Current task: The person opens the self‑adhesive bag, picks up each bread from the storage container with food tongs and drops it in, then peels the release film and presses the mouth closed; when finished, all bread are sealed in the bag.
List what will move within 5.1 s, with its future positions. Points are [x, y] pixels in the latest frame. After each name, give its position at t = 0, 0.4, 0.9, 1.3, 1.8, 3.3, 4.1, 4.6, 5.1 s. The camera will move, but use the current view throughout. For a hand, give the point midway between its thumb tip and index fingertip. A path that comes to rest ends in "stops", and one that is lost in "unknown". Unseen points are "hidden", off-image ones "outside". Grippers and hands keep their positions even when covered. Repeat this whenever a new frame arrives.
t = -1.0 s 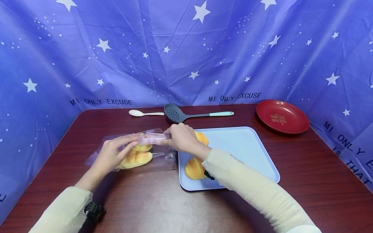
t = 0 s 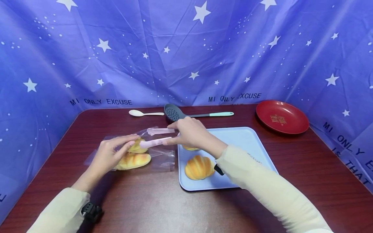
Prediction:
pink food tongs: [166, 137] [181, 133] [204, 136] [223, 146] [230, 158] [225, 150] [195, 143] [196, 143] [192, 145]
golden croissant: [200, 168] [200, 168] [200, 168] [200, 168] [200, 168] [196, 151] [167, 145] [169, 147] [165, 150]
right hand: [167, 136] [182, 134] [211, 137] [227, 148] [231, 160] [227, 151] [198, 143] [198, 144] [195, 146]

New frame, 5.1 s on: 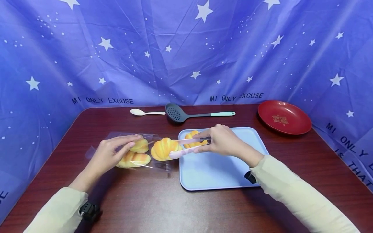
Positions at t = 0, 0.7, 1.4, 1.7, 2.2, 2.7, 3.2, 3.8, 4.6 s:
pink food tongs: [193, 145] [200, 142] [199, 145] [198, 142] [201, 144] [191, 142] [194, 143] [180, 143] [173, 143]
golden croissant: [166, 150] [173, 146] [173, 150] [171, 144] [175, 149] [163, 146] [168, 147] [152, 147] [146, 145]
right hand: [196, 146] [204, 143] [203, 146] [201, 142] [204, 146] [194, 142] [197, 144] [183, 144] [176, 143]

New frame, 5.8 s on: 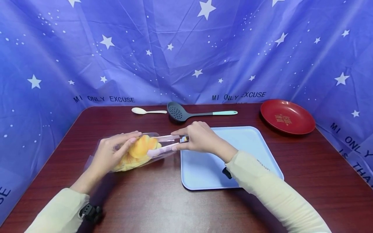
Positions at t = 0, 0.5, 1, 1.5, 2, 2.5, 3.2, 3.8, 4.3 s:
pink food tongs: [171, 143] [166, 145] [166, 146] [166, 145] [166, 145] [163, 145] [160, 146] [156, 148] [155, 147]
golden croissant: [143, 147] [139, 151] [139, 150] [140, 150] [140, 151] [138, 152] [137, 152] [135, 154] [133, 154]
left hand: [139, 139] [140, 141] [139, 141] [142, 142] [144, 143] [146, 144] [145, 143] stops
right hand: [174, 143] [169, 145] [169, 147] [169, 146] [168, 146] [165, 146] [161, 148] [157, 150] [156, 150]

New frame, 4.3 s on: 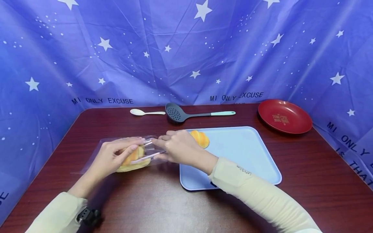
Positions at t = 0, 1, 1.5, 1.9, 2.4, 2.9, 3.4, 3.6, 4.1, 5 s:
pink food tongs: [153, 148] [156, 149] [183, 133] [209, 126] [224, 131] [222, 135] [221, 135] [221, 136] [210, 135] [183, 141]
golden croissant: [199, 138] [199, 138] [199, 138] [199, 138] [199, 138] [199, 138] [197, 140] [196, 139] [186, 137] [158, 143]
right hand: [154, 151] [158, 150] [187, 135] [213, 127] [227, 132] [224, 135] [223, 137] [223, 137] [215, 137] [187, 141]

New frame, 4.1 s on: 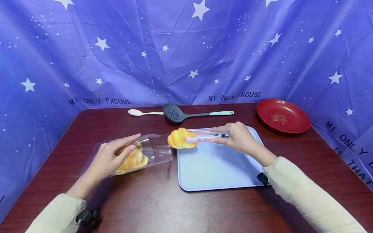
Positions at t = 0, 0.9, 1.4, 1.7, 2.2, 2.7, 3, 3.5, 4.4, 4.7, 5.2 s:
pink food tongs: [209, 135] [181, 142] [174, 142] [171, 146] [170, 143] [175, 141] [168, 143] [165, 143] [171, 140] stops
golden croissant: [182, 138] [154, 144] [148, 142] [147, 145] [146, 144] [148, 143] [143, 143] [142, 146] [142, 146] [144, 146] [146, 145]
right hand: [213, 137] [185, 142] [179, 143] [177, 146] [175, 144] [179, 141] [174, 144] [169, 144] [174, 141] [176, 142] [173, 142]

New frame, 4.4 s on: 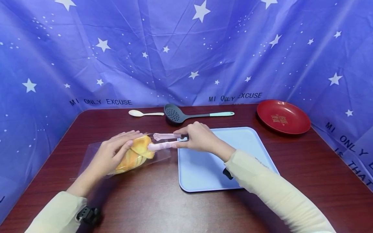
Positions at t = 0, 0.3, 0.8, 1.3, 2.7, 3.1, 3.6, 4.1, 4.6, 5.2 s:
pink food tongs: [171, 140] [173, 142] [172, 142] [172, 140] [260, 121] [281, 128] [292, 152] [289, 159] stops
right hand: [175, 141] [177, 143] [174, 143] [175, 141] [265, 124] [285, 132] [297, 152] [293, 158] [287, 149] [221, 149]

